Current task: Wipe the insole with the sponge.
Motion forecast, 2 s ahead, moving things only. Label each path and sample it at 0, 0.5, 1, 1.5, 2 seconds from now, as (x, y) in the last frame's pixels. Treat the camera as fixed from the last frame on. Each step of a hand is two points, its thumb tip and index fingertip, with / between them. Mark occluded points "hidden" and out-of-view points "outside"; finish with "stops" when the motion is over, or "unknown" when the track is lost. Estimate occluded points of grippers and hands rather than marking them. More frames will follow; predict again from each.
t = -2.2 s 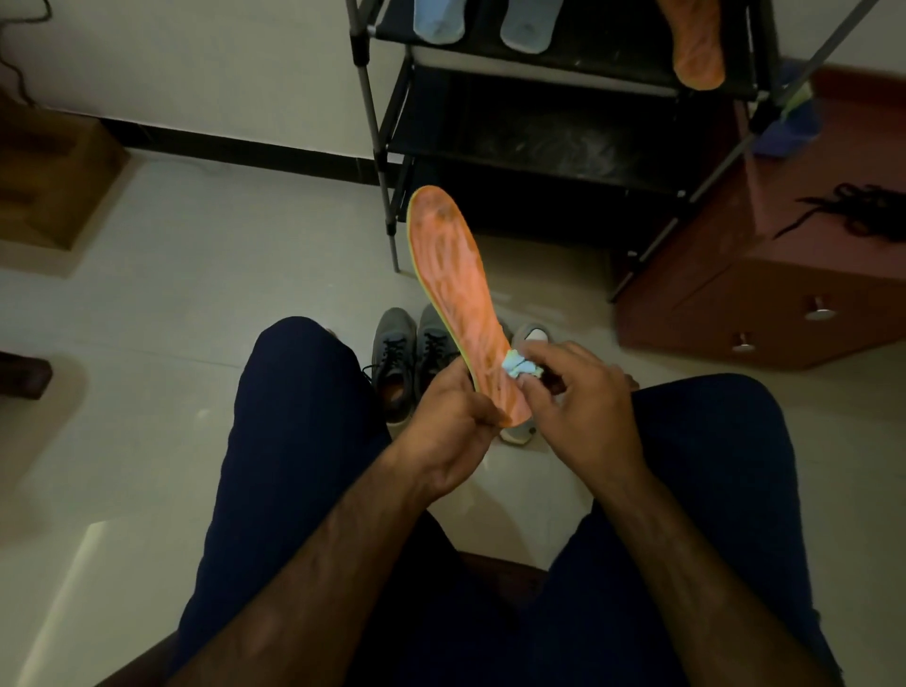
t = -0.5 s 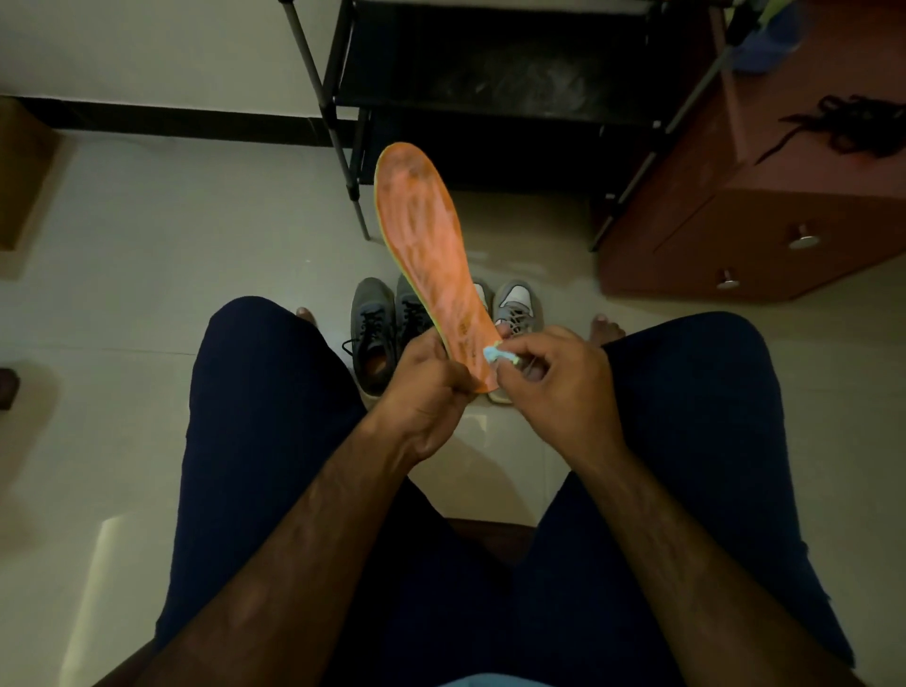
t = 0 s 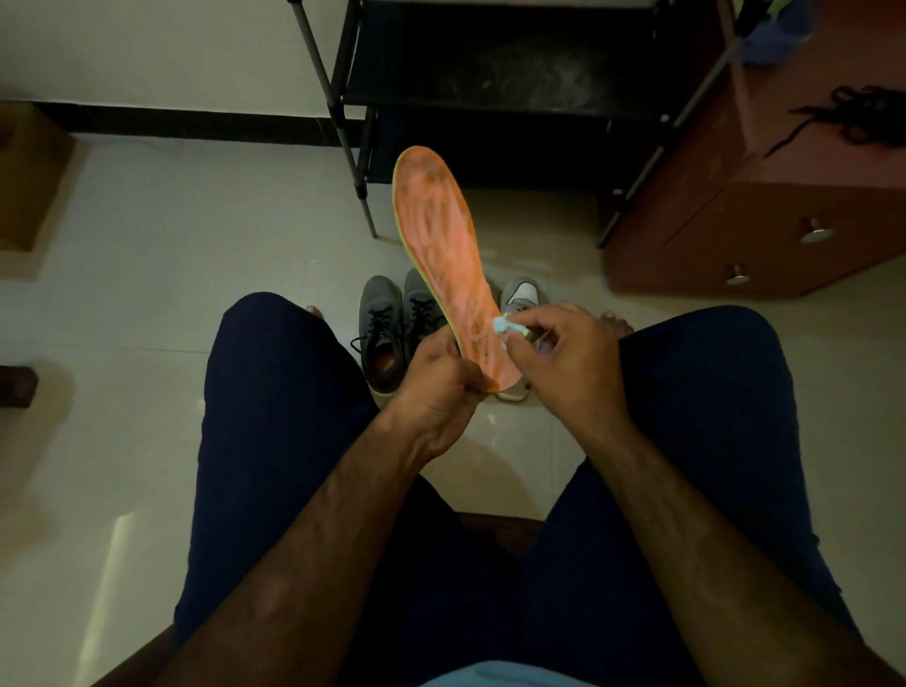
orange insole: (450, 263) (443, 261) (440, 267) (430, 260) (417, 257)
small light blue sponge: (510, 327) (502, 341) (500, 348) (508, 335) (486, 366)
left hand: (488, 387)/(500, 329) (484, 388)/(498, 331) (483, 392)/(491, 327) (487, 380)/(490, 321) (475, 378)/(485, 316)
right hand: (510, 336)/(506, 317) (504, 348)/(500, 330) (501, 353)/(497, 336) (507, 343)/(502, 326) (484, 372)/(480, 360)

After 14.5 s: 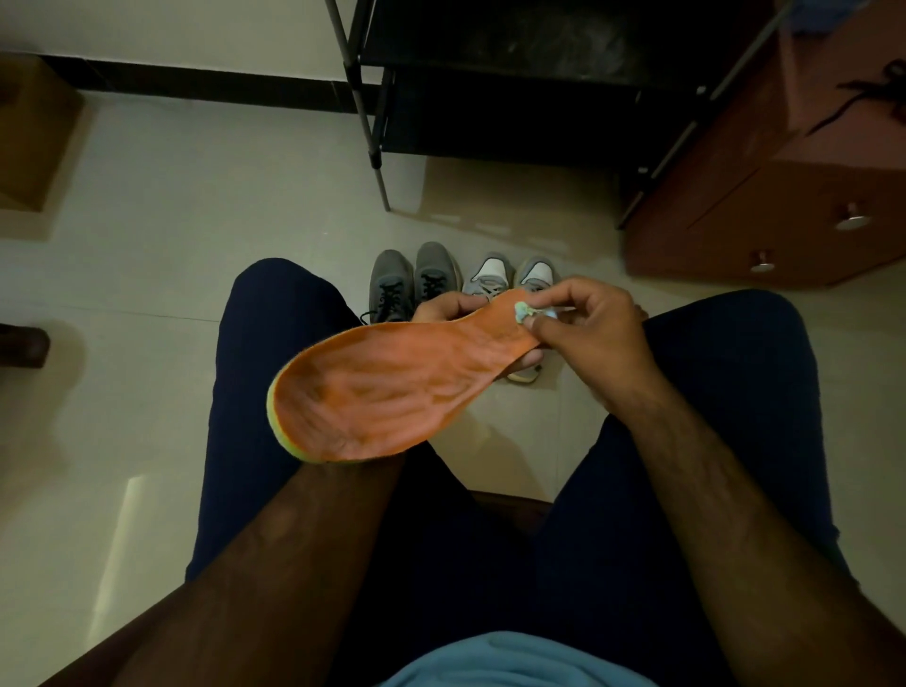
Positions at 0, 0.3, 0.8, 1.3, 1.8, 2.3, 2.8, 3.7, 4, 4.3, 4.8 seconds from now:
orange insole: (408, 380) (404, 294) (420, 272) (419, 276) (423, 278) (421, 278) (422, 278) (462, 238) (486, 245) (483, 251) (488, 255)
small light blue sponge: (529, 313) (559, 281) (562, 276) (528, 293) (519, 297) (505, 311) (528, 297) (521, 315) (519, 301) (512, 317) (527, 293)
right hand: (524, 321)/(526, 307) (555, 291)/(564, 273) (567, 286)/(562, 272) (546, 301)/(527, 286) (538, 303)/(522, 287) (520, 316)/(503, 305) (540, 301)/(525, 286) (517, 320)/(517, 307) (520, 308)/(514, 294) (508, 324)/(504, 311) (527, 295)/(524, 281)

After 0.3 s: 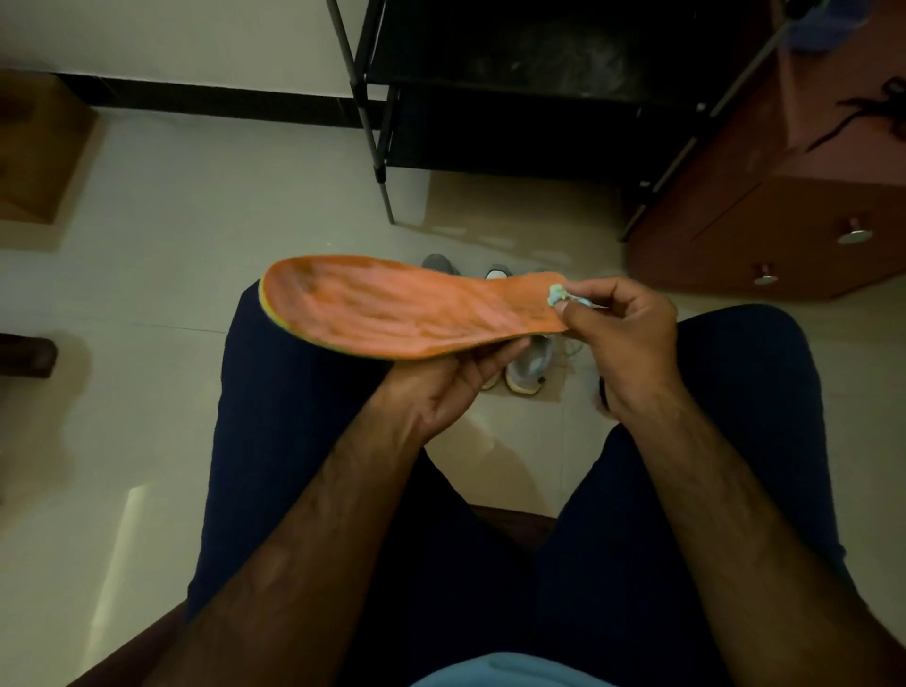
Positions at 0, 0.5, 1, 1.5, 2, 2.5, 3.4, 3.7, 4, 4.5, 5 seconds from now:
orange insole: (408, 309) (424, 287) (423, 291) (427, 293) (425, 293) (426, 293) (465, 254) (489, 260) (486, 266) stops
small light blue sponge: (562, 296) (565, 291) (531, 308) (522, 312) (509, 325) (531, 312) (524, 330) (522, 315) (515, 332) (530, 307) (524, 315)
left hand: (495, 321)/(505, 306) (483, 307)/(513, 295) (474, 306)/(509, 300) (474, 306)/(511, 304) (473, 306)/(510, 306) (474, 306)/(508, 304) (498, 343)/(506, 295) (515, 361)/(522, 312) (513, 367)/(521, 319) (515, 362)/(523, 319) (520, 357)/(526, 317)
right hand: (558, 306)/(567, 288) (570, 301)/(565, 287) (549, 316)/(530, 301) (541, 317)/(525, 301) (523, 330)/(506, 320) (543, 316)/(528, 301) (520, 334)/(520, 322) (523, 323)/(517, 309) (512, 338)/(507, 326) (530, 310)/(527, 295) (523, 319)/(519, 305)

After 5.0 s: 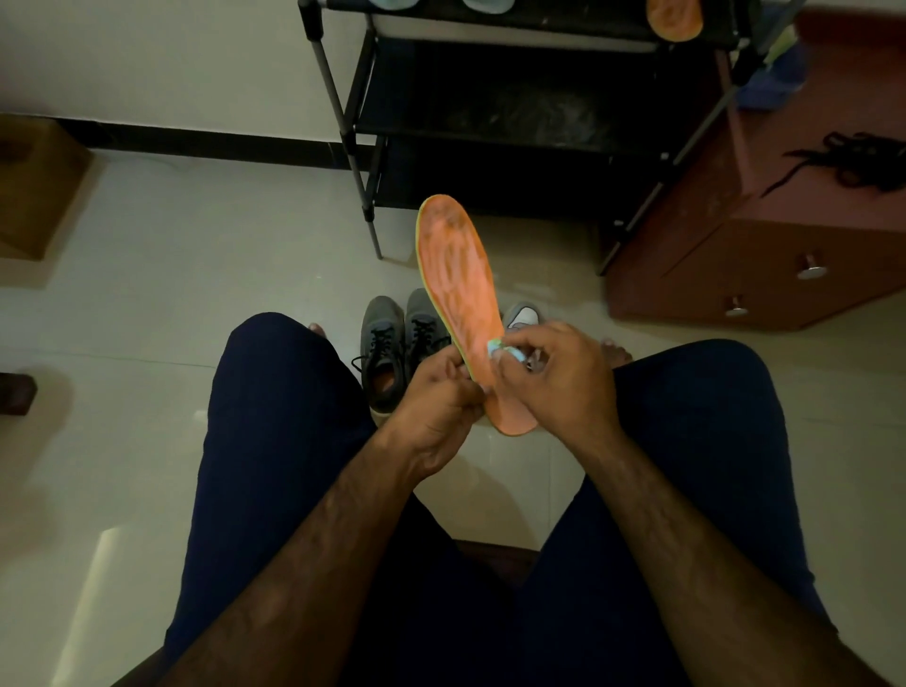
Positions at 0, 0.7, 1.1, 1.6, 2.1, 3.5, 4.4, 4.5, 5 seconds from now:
orange insole: (469, 307) (478, 316) (470, 317) (477, 317) (471, 320) (481, 318) (457, 295) (457, 293) (437, 291)
small light blue sponge: (504, 351) (509, 342) (478, 364) (508, 342) (494, 362) (511, 353) (498, 390) (514, 366) (494, 390)
left hand: (500, 392)/(506, 352) (500, 394)/(510, 355) (502, 395)/(509, 357) (491, 399)/(503, 354) (493, 402)/(504, 358) (492, 412)/(507, 364) (470, 365)/(483, 344) (469, 365)/(482, 342) (456, 358)/(469, 335)
right hand: (503, 354)/(499, 341) (508, 346)/(505, 333) (476, 365)/(474, 354) (505, 345)/(506, 336) (490, 368)/(489, 358) (503, 352)/(506, 346) (496, 388)/(501, 383) (510, 367)/(514, 363) (494, 393)/(494, 389)

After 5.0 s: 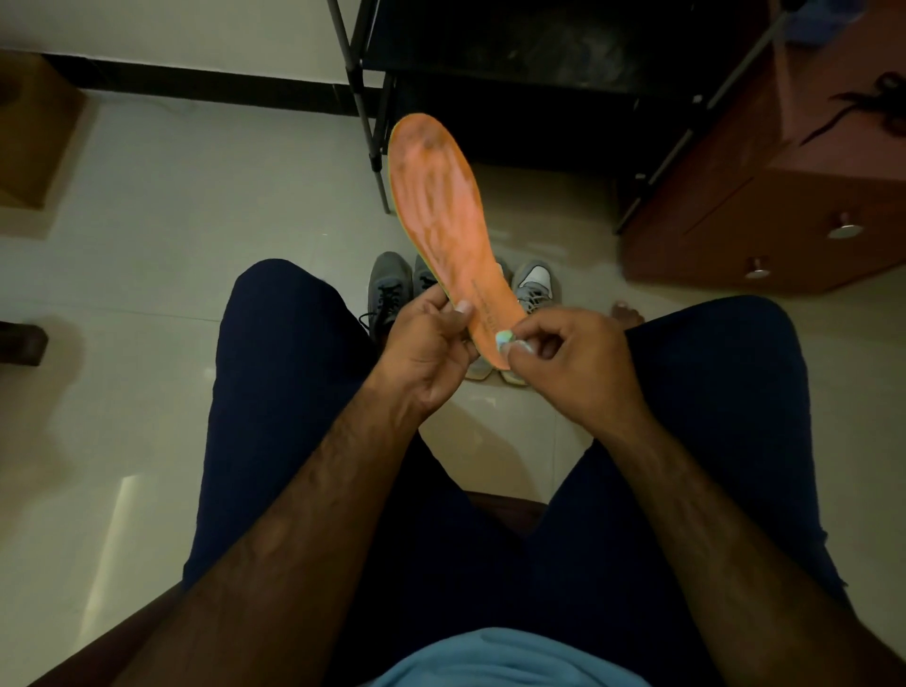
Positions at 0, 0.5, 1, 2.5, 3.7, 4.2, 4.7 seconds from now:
orange insole: (450, 239) (489, 252) (487, 246) (498, 265) (472, 270) (482, 278) (491, 274)
small light blue sponge: (508, 343) (520, 291) (497, 315) (504, 321) (485, 316) (483, 313) (526, 295)
left hand: (469, 311)/(483, 287) (493, 329)/(502, 297) (501, 335)/(503, 295) (515, 360)/(517, 297) (521, 359)/(532, 315) (520, 362)/(534, 322) (524, 365)/(527, 308)
right hand: (507, 346)/(508, 342) (524, 292)/(528, 273) (500, 322)/(508, 305) (503, 320)/(501, 315) (486, 314)/(484, 308) (492, 313)/(484, 308) (527, 293)/(525, 281)

